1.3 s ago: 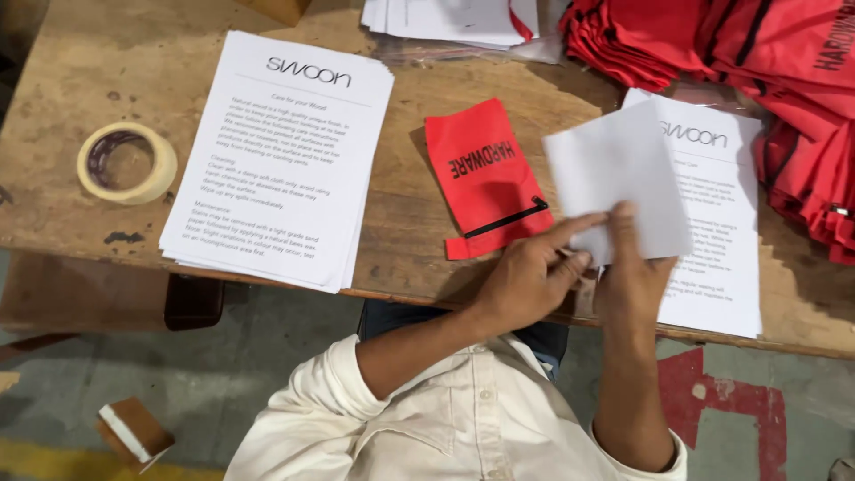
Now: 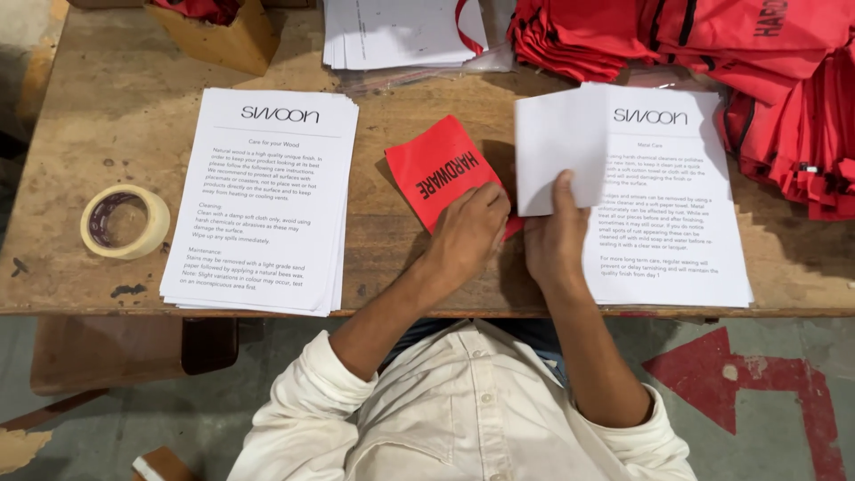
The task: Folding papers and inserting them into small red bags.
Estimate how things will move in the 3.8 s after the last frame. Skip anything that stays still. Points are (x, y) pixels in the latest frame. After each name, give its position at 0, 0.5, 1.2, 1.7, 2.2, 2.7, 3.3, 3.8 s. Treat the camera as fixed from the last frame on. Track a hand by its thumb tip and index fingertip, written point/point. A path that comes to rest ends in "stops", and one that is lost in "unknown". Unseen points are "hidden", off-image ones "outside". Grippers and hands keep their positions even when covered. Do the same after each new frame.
folded white paper: (561, 150) (537, 125) (506, 132) (564, 181) (520, 263) (507, 257) (523, 252) (522, 251)
left hand: (500, 222)/(503, 212) (493, 227)/(495, 223) (429, 264)/(435, 252) (467, 231)/(463, 229) (474, 232)/(465, 236) (498, 198)/(497, 190) (480, 235)/(490, 213) (482, 235)/(491, 214)
right hand: (570, 172)/(559, 157) (556, 152)/(519, 142) (520, 150)/(500, 153) (555, 209)/(554, 198) (520, 283)/(507, 281) (510, 275)/(496, 264) (516, 259)/(509, 253) (526, 274)/(515, 265)

